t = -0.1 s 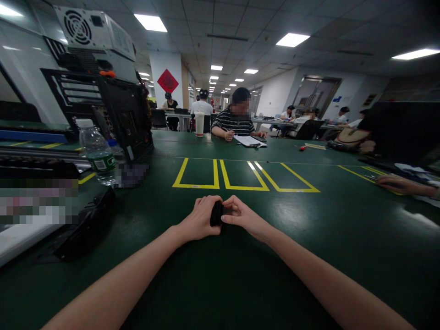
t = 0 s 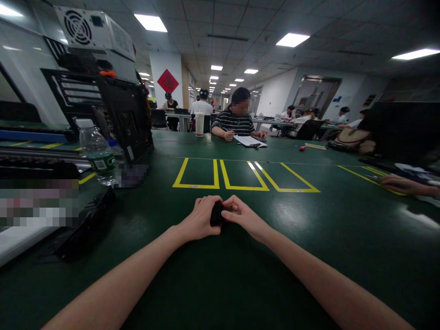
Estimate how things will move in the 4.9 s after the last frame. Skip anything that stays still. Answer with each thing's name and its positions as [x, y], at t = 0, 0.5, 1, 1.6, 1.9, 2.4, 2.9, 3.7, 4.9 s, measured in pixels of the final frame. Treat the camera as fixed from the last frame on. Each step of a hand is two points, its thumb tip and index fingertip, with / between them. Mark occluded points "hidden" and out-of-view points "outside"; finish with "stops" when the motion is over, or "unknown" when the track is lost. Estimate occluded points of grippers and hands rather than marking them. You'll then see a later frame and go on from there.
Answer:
right hand: [225, 214]/[224, 208] [224, 225]/[224, 208] [224, 218]/[222, 206] [224, 214]/[222, 207] [225, 214]/[224, 207] [224, 220]/[224, 208] [224, 223]/[223, 207] [225, 214]/[224, 207] [225, 218]/[224, 207]

